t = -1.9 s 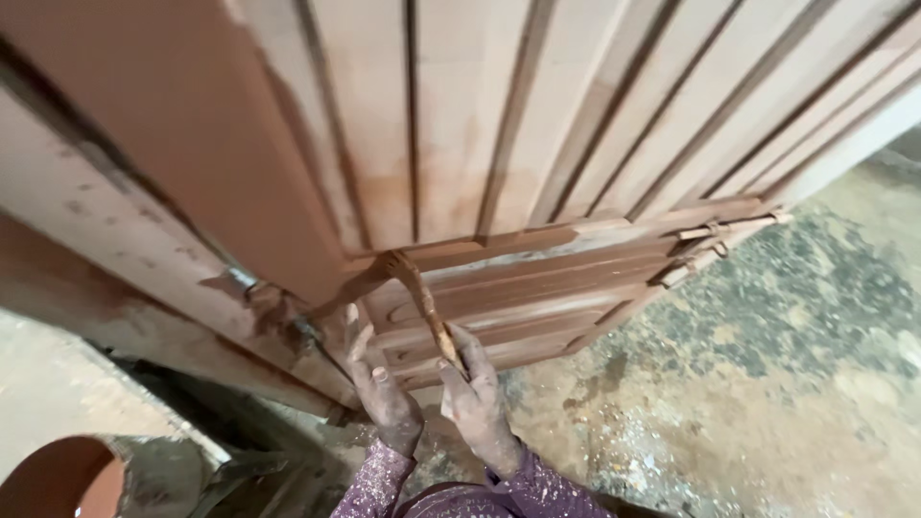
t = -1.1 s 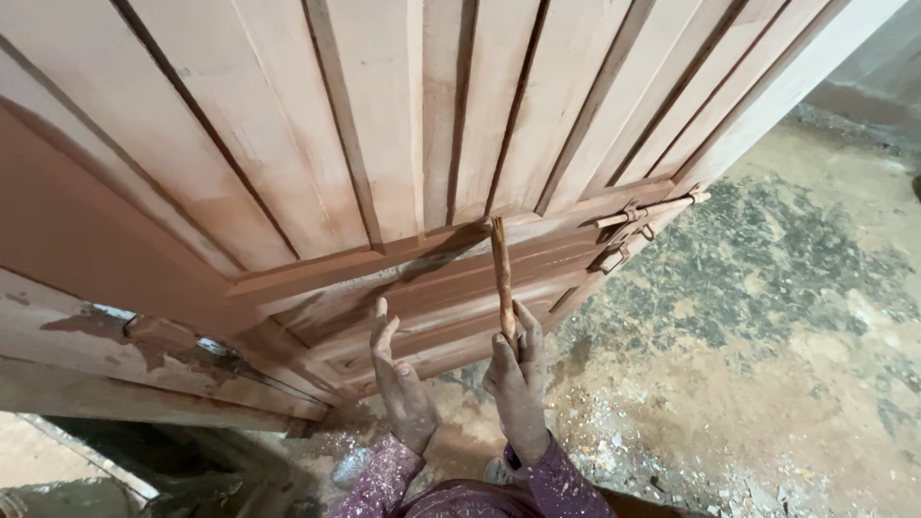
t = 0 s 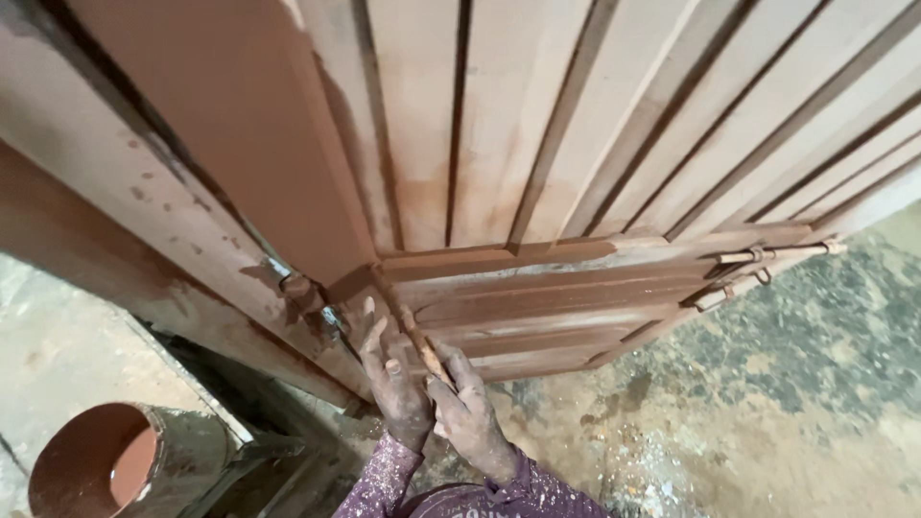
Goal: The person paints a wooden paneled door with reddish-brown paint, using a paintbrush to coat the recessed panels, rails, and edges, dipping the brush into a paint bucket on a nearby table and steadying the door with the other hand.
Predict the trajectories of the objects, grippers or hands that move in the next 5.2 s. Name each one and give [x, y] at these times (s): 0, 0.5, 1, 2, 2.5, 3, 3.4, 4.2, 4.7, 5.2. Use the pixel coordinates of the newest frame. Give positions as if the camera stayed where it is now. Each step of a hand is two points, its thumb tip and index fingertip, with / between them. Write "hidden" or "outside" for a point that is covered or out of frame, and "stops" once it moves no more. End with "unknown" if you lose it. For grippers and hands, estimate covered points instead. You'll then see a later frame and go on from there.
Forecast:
wooden-handled paintbrush: [412, 328] [547, 312] [617, 314] [435, 324] [535, 313] [629, 304] [601, 302] [621, 295] [608, 295] [623, 297]
left hand: [390, 361]/[383, 319] [513, 355]/[503, 313] [547, 355]/[531, 315] [398, 358]/[383, 324] [478, 369]/[459, 319] [557, 375]/[524, 321] [557, 389]/[511, 320] [570, 397]/[531, 313] [581, 377]/[535, 308] [620, 359]/[584, 311]
right hand: [431, 383]/[427, 347] [553, 372]/[559, 336] [605, 371]/[623, 338] [438, 390]/[449, 347] [539, 374]/[548, 340] [615, 360]/[630, 331] [586, 358]/[601, 324] [607, 351]/[620, 322] [617, 349]/[619, 316] [621, 352]/[625, 313]

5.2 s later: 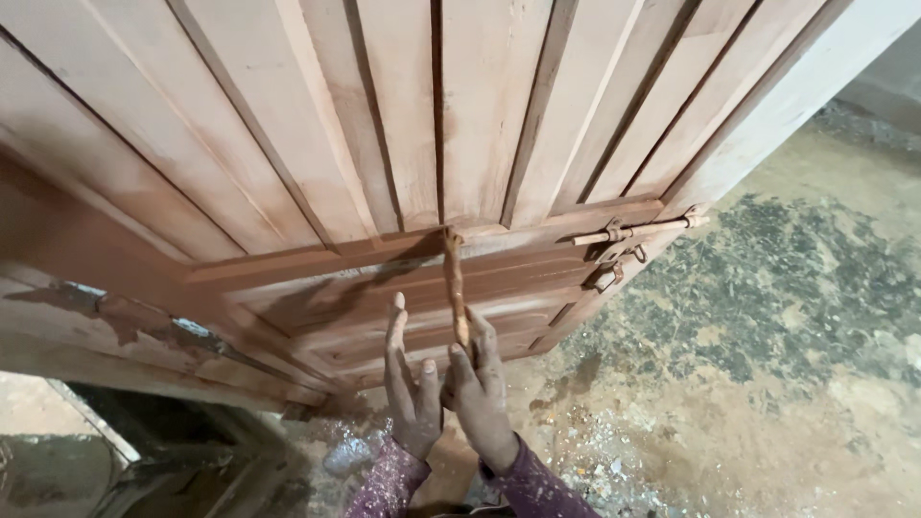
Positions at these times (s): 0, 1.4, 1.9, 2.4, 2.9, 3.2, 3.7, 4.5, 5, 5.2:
wooden-handled paintbrush: [456, 292] [454, 285] [457, 278] [483, 279] [453, 286] [483, 280] [452, 284] [419, 290] [271, 313] [223, 330]
left hand: [426, 359]/[400, 311] [350, 336]/[341, 283] [394, 342]/[377, 292] [414, 351]/[396, 305] [409, 362]/[392, 316] [416, 360]/[402, 317] [411, 365]/[397, 319] [319, 372]/[313, 331] [121, 420]/[113, 370] [52, 432]/[52, 379]
right hand: [452, 349]/[461, 308] [463, 339]/[470, 306] [457, 330]/[464, 299] [491, 332]/[497, 297] [454, 338]/[462, 306] [487, 333]/[491, 302] [456, 338]/[466, 303] [411, 344]/[425, 307] [260, 369]/[280, 330] [217, 384]/[234, 343]

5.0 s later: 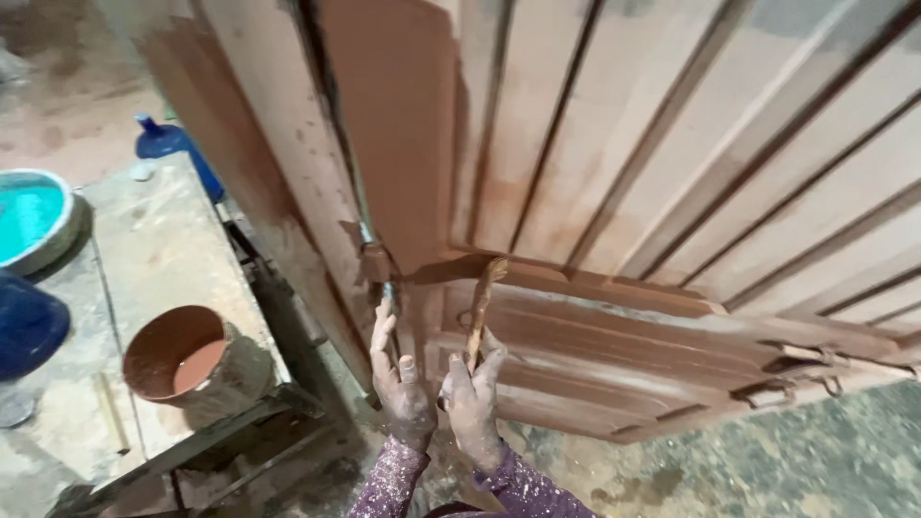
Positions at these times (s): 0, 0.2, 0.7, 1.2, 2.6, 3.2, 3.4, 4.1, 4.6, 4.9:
wooden-handled paintbrush: [479, 312] [437, 311] [543, 329] [715, 368] [710, 366] [558, 335] [478, 317] [582, 344] [730, 377] [681, 360]
left hand: [407, 358]/[392, 313] [367, 346]/[354, 303] [502, 340]/[493, 306] [622, 364]/[610, 331] [596, 367]/[582, 328] [495, 351]/[483, 317] [417, 341]/[402, 301] [510, 342]/[502, 307] [583, 363]/[575, 327] [603, 372]/[592, 334]
right hand: [457, 357]/[478, 330] [419, 355]/[438, 326] [541, 384]/[551, 358] [695, 421]/[713, 394] [699, 420]/[709, 393] [542, 386]/[557, 363] [469, 363]/[483, 339] [580, 404]/[596, 374] [709, 421]/[727, 398] [677, 425]/[686, 390]

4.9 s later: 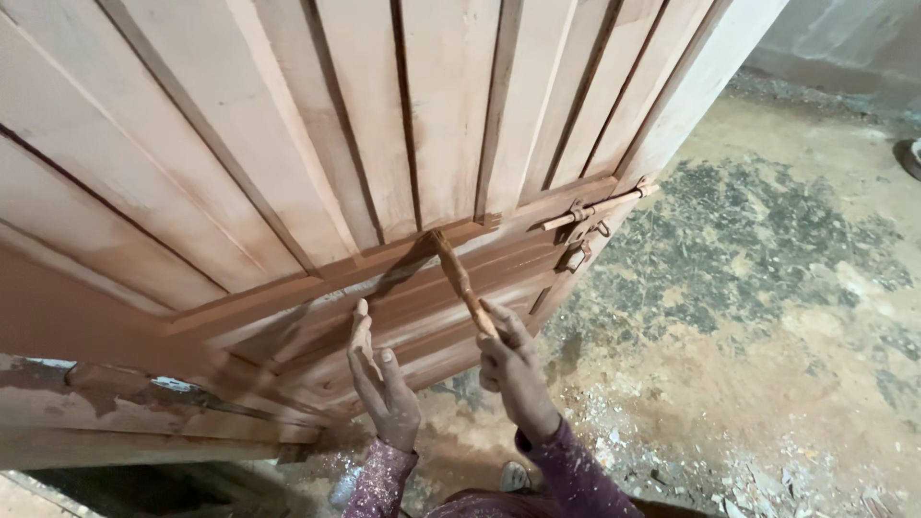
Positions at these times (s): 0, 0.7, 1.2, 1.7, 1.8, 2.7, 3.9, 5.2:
wooden-handled paintbrush: [463, 285] [488, 275] [459, 289] [409, 311] [428, 297] [440, 291] [472, 280] [433, 312]
left hand: [383, 349]/[365, 314] [411, 351]/[392, 315] [414, 356]/[399, 320] [393, 362]/[376, 324] [386, 365]/[369, 326] [303, 374]/[292, 336] [371, 361]/[348, 325] [408, 365]/[390, 333]
right hand: [484, 344]/[480, 308] [510, 327]/[504, 294] [487, 341]/[480, 307] [443, 362]/[433, 327] [456, 360]/[450, 322] [436, 355]/[451, 321] [479, 340]/[483, 310] [471, 358]/[459, 327]

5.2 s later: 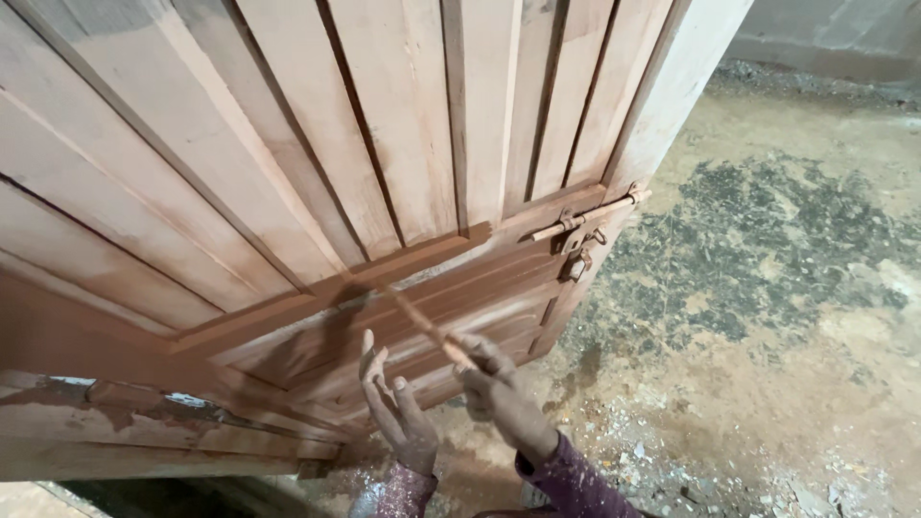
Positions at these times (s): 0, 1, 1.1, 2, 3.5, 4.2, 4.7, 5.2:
wooden-handled paintbrush: [424, 325] [467, 292] [428, 307] [523, 273] [481, 286] [429, 306] [437, 301] [234, 383]
left hand: [396, 378]/[380, 347] [322, 391]/[310, 360] [313, 388]/[300, 357] [323, 387]/[320, 355] [407, 372]/[397, 346] [372, 387]/[363, 362] [265, 406]/[256, 378] [113, 479]/[111, 450]
right hand: [463, 370]/[451, 340] [476, 345]/[482, 314] [457, 359]/[458, 324] [525, 325]/[537, 293] [496, 339]/[496, 311] [446, 358]/[447, 332] [440, 357]/[451, 328] [232, 435]/[253, 396]

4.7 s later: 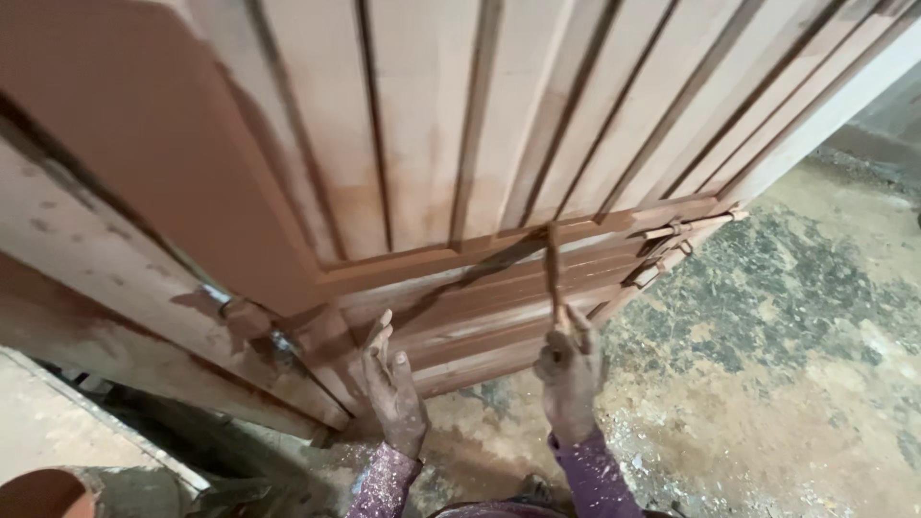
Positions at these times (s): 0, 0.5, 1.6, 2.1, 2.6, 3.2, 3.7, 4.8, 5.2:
wooden-handled paintbrush: [555, 282] [365, 326] [500, 297] [351, 328] [414, 319] [530, 293] [315, 360] [604, 286] [432, 332]
left hand: [401, 353]/[387, 325] [264, 398]/[253, 371] [404, 361]/[389, 333] [252, 405]/[228, 379] [354, 359]/[337, 334] [453, 339]/[432, 310] [295, 382]/[278, 355] [462, 343]/[446, 317] [366, 357]/[348, 335]
right hand: [555, 334]/[563, 309] [362, 376]/[378, 343] [500, 355]/[508, 329] [351, 386]/[365, 353] [429, 372]/[435, 345] [534, 345]/[540, 321] [350, 409]/[349, 380] [610, 336]/[612, 318] [455, 383]/[462, 354]

